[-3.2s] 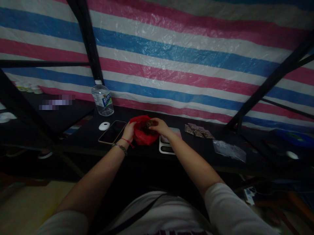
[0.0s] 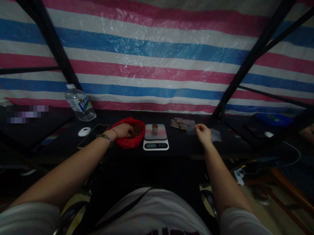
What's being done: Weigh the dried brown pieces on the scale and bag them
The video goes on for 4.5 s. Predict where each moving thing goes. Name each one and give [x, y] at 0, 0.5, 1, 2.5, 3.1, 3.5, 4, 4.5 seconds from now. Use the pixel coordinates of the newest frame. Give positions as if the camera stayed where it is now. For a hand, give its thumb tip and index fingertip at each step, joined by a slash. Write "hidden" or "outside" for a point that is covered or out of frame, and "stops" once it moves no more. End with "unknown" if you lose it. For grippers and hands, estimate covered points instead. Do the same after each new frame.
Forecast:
handful of dried brown pieces: hidden hidden hidden [134, 128] [150, 127] [151, 130] stops

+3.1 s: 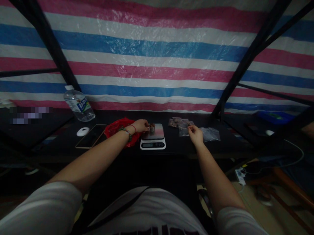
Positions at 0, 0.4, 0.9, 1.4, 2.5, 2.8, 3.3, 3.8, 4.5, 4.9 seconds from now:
small clear zip bag: [184, 131] [184, 131] [184, 131] [186, 130] [186, 130] [186, 130] [186, 129] [148, 130] [143, 134] [142, 139]
left hand: [149, 131]/[149, 128] [150, 132]/[150, 124] [139, 129]/[142, 126] [133, 138]/[135, 136] [141, 131]/[139, 132] [139, 131]/[139, 132] [144, 125]/[146, 126] [138, 123]/[144, 123] [137, 136]/[138, 139] [142, 139]/[143, 141]
right hand: [189, 129]/[188, 129] [189, 128]/[188, 129] [189, 128]/[188, 128] [190, 128]/[190, 128] [191, 127]/[190, 128] [191, 127]/[190, 128] [191, 127]/[190, 128] [155, 128]/[156, 128] [148, 133]/[147, 129] [143, 137]/[138, 136]

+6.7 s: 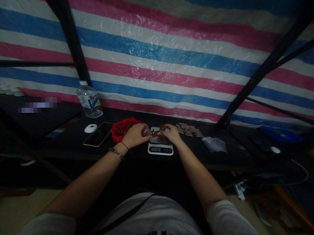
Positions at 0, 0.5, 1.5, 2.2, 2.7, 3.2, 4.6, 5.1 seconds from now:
small clear cup: [162, 129] [152, 128] [167, 130] [174, 134] [178, 136] hidden hidden hidden
small clear zip bag: [146, 132] [142, 132] [146, 135] [139, 136] [140, 137] [141, 136] [153, 130] [153, 129]
handful of dried brown pieces: [155, 133] [155, 133] [155, 133] [154, 133] [154, 134] [157, 134] [152, 126] [152, 125]
left hand: [152, 136]/[149, 127] [149, 136]/[146, 126] [153, 138]/[151, 131] [142, 128]/[142, 127] [143, 130]/[143, 128] [147, 132]/[146, 129] [156, 131]/[154, 126] [158, 129]/[154, 127]
right hand: [161, 131]/[162, 127] [150, 133]/[149, 125] [168, 136]/[164, 126] [155, 129]/[152, 128] [153, 133]/[153, 134] [155, 138]/[154, 134] [153, 126]/[150, 123] [156, 124]/[151, 125]

